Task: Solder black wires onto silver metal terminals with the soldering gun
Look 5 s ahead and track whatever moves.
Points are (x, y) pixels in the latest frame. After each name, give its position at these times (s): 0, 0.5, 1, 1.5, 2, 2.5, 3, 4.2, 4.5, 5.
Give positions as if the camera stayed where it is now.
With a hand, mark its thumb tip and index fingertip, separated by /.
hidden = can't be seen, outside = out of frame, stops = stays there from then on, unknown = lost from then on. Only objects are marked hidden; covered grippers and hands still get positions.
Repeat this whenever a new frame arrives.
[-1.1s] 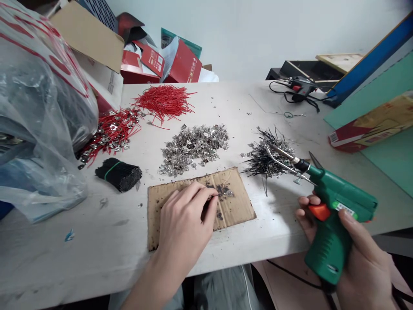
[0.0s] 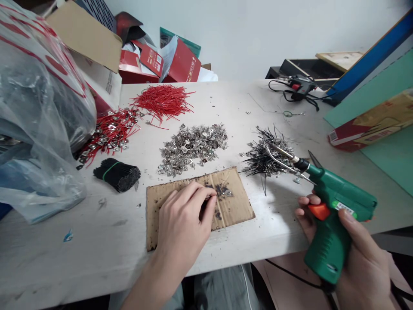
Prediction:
short black wire: (218, 194) (218, 194) (218, 194) (219, 193) (226, 170) hidden hidden hidden hidden hidden
silver metal terminal: (226, 193) (226, 193) (226, 193) (226, 193) (239, 170) hidden hidden hidden hidden hidden
silver metal terminal: hidden hidden hidden hidden hidden hidden hidden hidden (225, 162) (230, 189)
left hand: (211, 197)/(215, 199) (211, 196)/(214, 200) (212, 195)/(213, 199) (211, 195)/(212, 198) (219, 173)/(223, 177) (258, 150)/(263, 143) (194, 158)/(196, 154) (220, 156)/(219, 159) (226, 160)/(227, 162) (228, 187)/(232, 192)
right hand: (338, 208)/(320, 191) (337, 209)/(320, 193) (336, 207)/(320, 193) (338, 207)/(320, 193) (345, 205)/(325, 192) (351, 203)/(333, 191) (371, 198)/(341, 181) (341, 86)/(328, 86) (332, 91)/(323, 90) (330, 92)/(323, 91)

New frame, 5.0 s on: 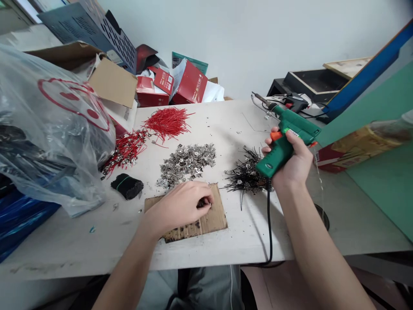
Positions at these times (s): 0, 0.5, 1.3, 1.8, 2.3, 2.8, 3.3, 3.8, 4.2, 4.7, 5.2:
silver metal terminal: (210, 204) (210, 202) (208, 201) (211, 200) (228, 201) (225, 201) (218, 194) (214, 206) stops
left hand: (208, 203)/(211, 206) (207, 204)/(212, 207) (209, 204)/(211, 205) (212, 203)/(212, 207) (224, 200)/(225, 202) (220, 202)/(226, 206) (214, 197)/(219, 198) (211, 206)/(215, 207) (212, 205)/(212, 208) stops

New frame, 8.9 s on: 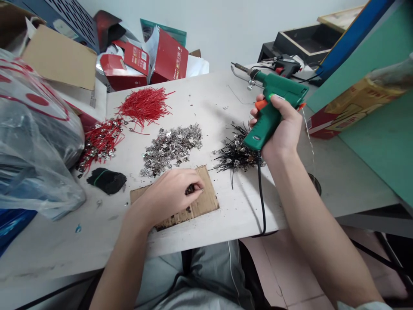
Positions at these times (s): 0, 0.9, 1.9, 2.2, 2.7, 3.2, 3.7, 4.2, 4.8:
silver metal terminal: (201, 189) (201, 188) (204, 190) (203, 190) (203, 190) (204, 191) (202, 191) (194, 197) (194, 197)
left hand: (199, 189)/(201, 193) (199, 189)/(200, 192) (203, 188)/(203, 194) (203, 189)/(203, 194) (203, 189)/(203, 194) (203, 189)/(202, 194) (201, 190)/(201, 193) (161, 191)/(164, 189) (106, 190)/(110, 191)
right hand: (272, 95)/(272, 98) (272, 96)/(273, 99) (273, 96)/(273, 99) (274, 97)/(273, 99) (271, 98)/(270, 100) (272, 98)/(270, 100) (270, 99)/(264, 98) (273, 104)/(267, 99) (265, 108)/(267, 103)

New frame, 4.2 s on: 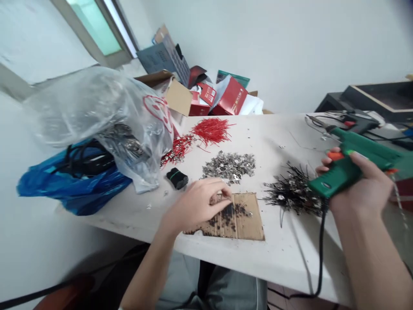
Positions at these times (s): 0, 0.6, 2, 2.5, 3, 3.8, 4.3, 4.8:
short black wire: hidden hidden (258, 251) (260, 260) (244, 216) (249, 214) (250, 215) (256, 217)
left hand: (225, 199)/(227, 198) (181, 183)/(182, 184) (264, 239)/(247, 221) (261, 266)/(248, 248) (248, 220)/(250, 223) (252, 216)/(251, 218) (251, 216)/(248, 218) (258, 218)/(255, 221)
right hand: (351, 157)/(344, 151) (342, 159)/(346, 155) (286, 231)/(290, 213) (266, 261)/(272, 238) (299, 247)/(306, 239) (333, 243)/(334, 230) (335, 243)/(334, 230) (337, 243)/(336, 231)

